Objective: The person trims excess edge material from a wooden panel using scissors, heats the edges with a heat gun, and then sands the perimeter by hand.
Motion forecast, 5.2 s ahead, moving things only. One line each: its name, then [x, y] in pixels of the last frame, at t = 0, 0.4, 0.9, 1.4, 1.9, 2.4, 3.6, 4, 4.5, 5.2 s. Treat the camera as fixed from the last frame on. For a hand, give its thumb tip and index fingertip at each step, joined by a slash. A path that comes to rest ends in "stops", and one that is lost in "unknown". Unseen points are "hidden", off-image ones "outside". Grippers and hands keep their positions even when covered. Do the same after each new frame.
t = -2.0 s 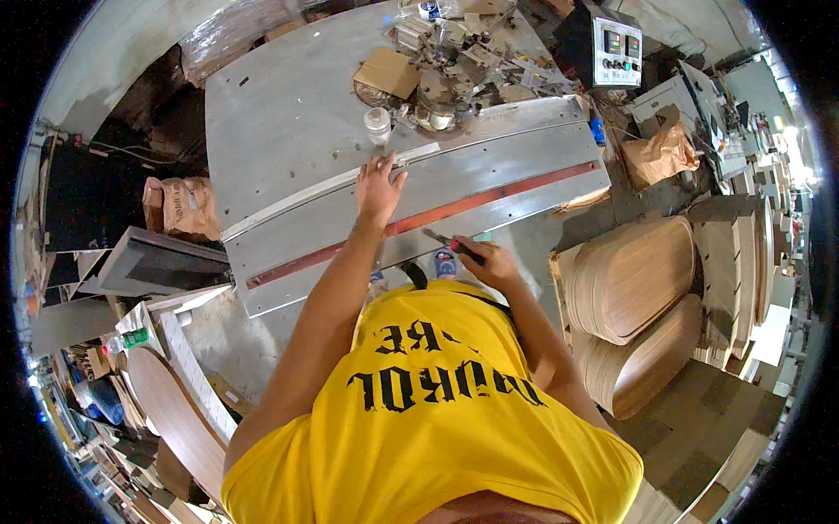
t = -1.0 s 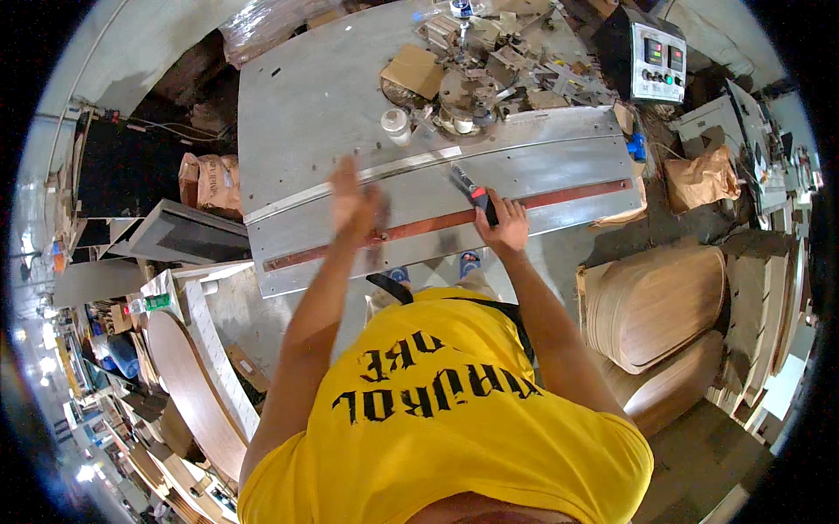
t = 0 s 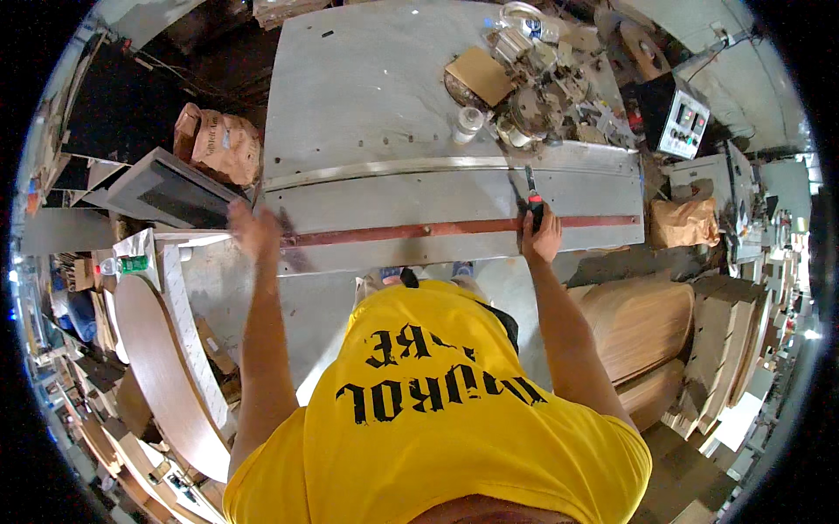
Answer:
red and black handled knife: [534, 199] [518, 202] [520, 220] [528, 221] [534, 220] [529, 211] [510, 205] [502, 199] [445, 247] [532, 292]
left hand: [263, 208]/[238, 199] [459, 202]/[467, 172] [311, 61]/[282, 60] [365, 91]/[349, 68] [330, 163]/[304, 141] [258, 180]/[243, 178] [280, 180]/[281, 191] [276, 177]/[285, 188] [351, 203]/[347, 188] [533, 304]/[524, 302]
right hand: [529, 213]/[545, 203] [506, 214]/[525, 209] [509, 231]/[528, 226] [516, 233]/[534, 229] [521, 229]/[540, 226] [516, 223]/[535, 217] [496, 219]/[514, 213] [493, 215]/[510, 210] [441, 268]/[459, 247] [518, 313]/[545, 299]

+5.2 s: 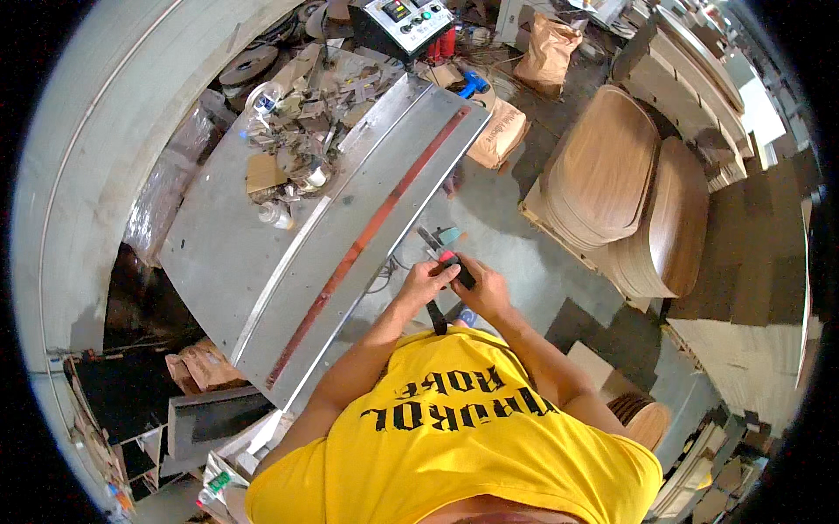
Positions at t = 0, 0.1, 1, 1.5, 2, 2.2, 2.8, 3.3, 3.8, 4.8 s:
red and black handled knife: [446, 257] [449, 239] [367, 114] hidden hidden hidden hidden hidden hidden hidden
oval wooden panel with raised rim: [611, 162] [611, 162] [611, 162] [611, 162] [611, 162] [611, 162] [611, 162] [611, 162] [584, 173] [569, 205]
left hand: [455, 263]/[455, 267] [456, 248]/[459, 256] [354, 124]/[344, 131] outside [721, 30]/[719, 14] [715, 38]/[714, 23] [670, 15]/[669, 5] [665, 59]/[659, 53] [563, 242]/[549, 253] [529, 273]/[518, 280]
right hand: [452, 282]/[458, 251] [455, 270]/[461, 236] [568, 345]/[564, 351] [737, 219]/[740, 213] unknown

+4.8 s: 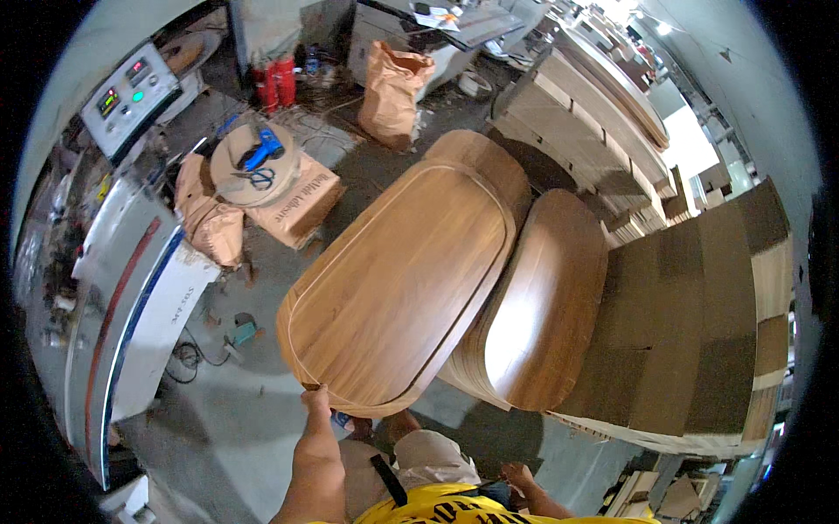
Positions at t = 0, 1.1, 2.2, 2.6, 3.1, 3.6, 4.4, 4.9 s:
oval wooden panel with raised rim: [397, 288] [321, 327] [241, 313] [191, 337] [178, 343] [172, 340] [169, 343] [175, 357]
left hand: [326, 382]/[317, 387] [209, 423]/[198, 426] [144, 435]/[142, 439] [123, 443]/[126, 445] [111, 438]/[115, 441] [113, 431]/[107, 431] [109, 429]/[102, 435] [85, 378]/[78, 382]
right hand: [503, 466]/[498, 467] [461, 323]/[451, 330] [419, 256]/[403, 260] [341, 282]/[329, 282] [305, 311]/[302, 311] [290, 307]/[281, 311] [297, 327]/[281, 329] [317, 354]/[301, 361]

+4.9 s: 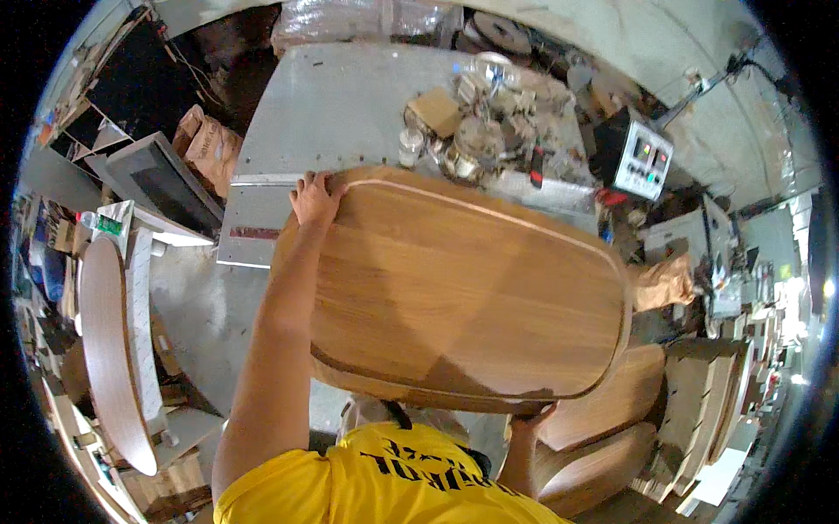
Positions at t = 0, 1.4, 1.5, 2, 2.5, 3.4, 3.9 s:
oval wooden panel with raised rim: [452, 288] [468, 297] [467, 297] [449, 285] [412, 285] [382, 273] [388, 269]
left hand: [345, 188]/[325, 174] [318, 215]/[294, 212] [314, 216]/[291, 212] [294, 207]/[271, 198] [390, 189]/[377, 166] [390, 187]/[376, 162] [344, 168]/[341, 147]
right hand: [559, 400]/[545, 393] [585, 391]/[574, 384] [584, 390]/[573, 384] [574, 386]/[562, 378] [553, 408]/[544, 400] [499, 427]/[491, 414] [565, 393]/[558, 388]

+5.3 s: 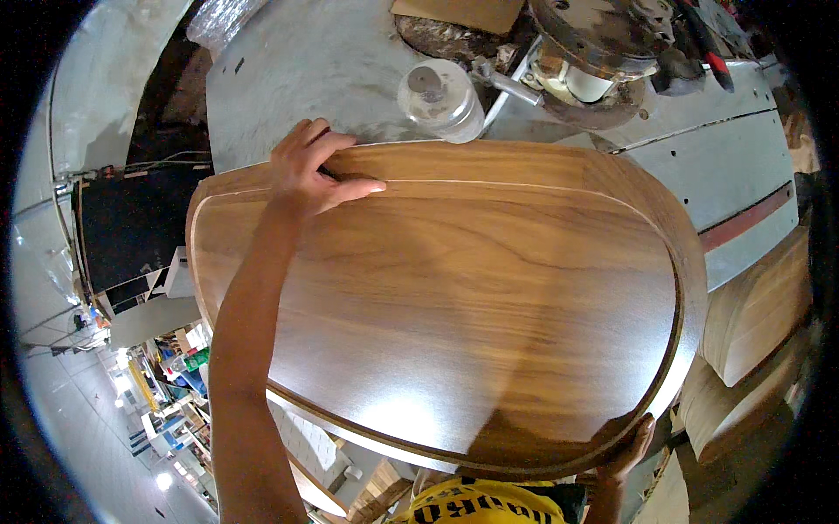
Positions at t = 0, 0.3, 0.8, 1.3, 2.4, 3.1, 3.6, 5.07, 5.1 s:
oval wooden panel with raised rim: [452, 304] [442, 299] [432, 293] [422, 294] [407, 285] [396, 284] [387, 282] [376, 296] [371, 295]
left hand: [371, 188]/[349, 144] [332, 194]/[304, 158] [230, 229]/[215, 207] [215, 248]/[205, 230] [270, 419]/[295, 408] [289, 432]/[306, 423] [311, 439]/[329, 428] [352, 459]/[361, 453] [339, 455]/[341, 452]
right hand: [655, 419]/[636, 420] [652, 413]/[636, 415] [652, 402]/[634, 403] [641, 398]/[625, 402] [587, 357]/[624, 317] [559, 312]/[581, 249] [538, 262]/[549, 195] [521, 255]/[527, 204] [524, 252]/[530, 201]

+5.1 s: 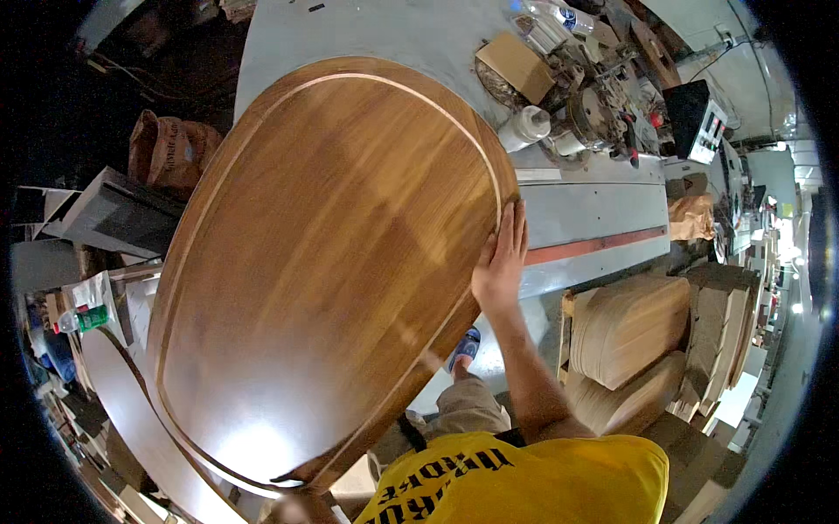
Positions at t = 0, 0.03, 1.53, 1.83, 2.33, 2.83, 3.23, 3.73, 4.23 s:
oval wooden panel with raised rim: [334, 269] [332, 267] [345, 308] [370, 323] [392, 323] [404, 314] [398, 304] [391, 284] [410, 275]
left hand: [268, 466]/[270, 461] [253, 462]/[249, 461] [227, 411]/[227, 413] [261, 430]/[259, 429] [313, 432]/[296, 420] [352, 423]/[336, 430] [365, 420]/[351, 421] [371, 415]/[361, 416] [374, 405]/[366, 404]
right hand: [495, 235]/[511, 200] [496, 234]/[511, 199] [458, 248]/[483, 213] [479, 213]/[499, 178] [496, 174]/[494, 148] [499, 182]/[511, 150] [511, 193]/[521, 163] [494, 166]/[521, 148] [590, 333]/[615, 318]

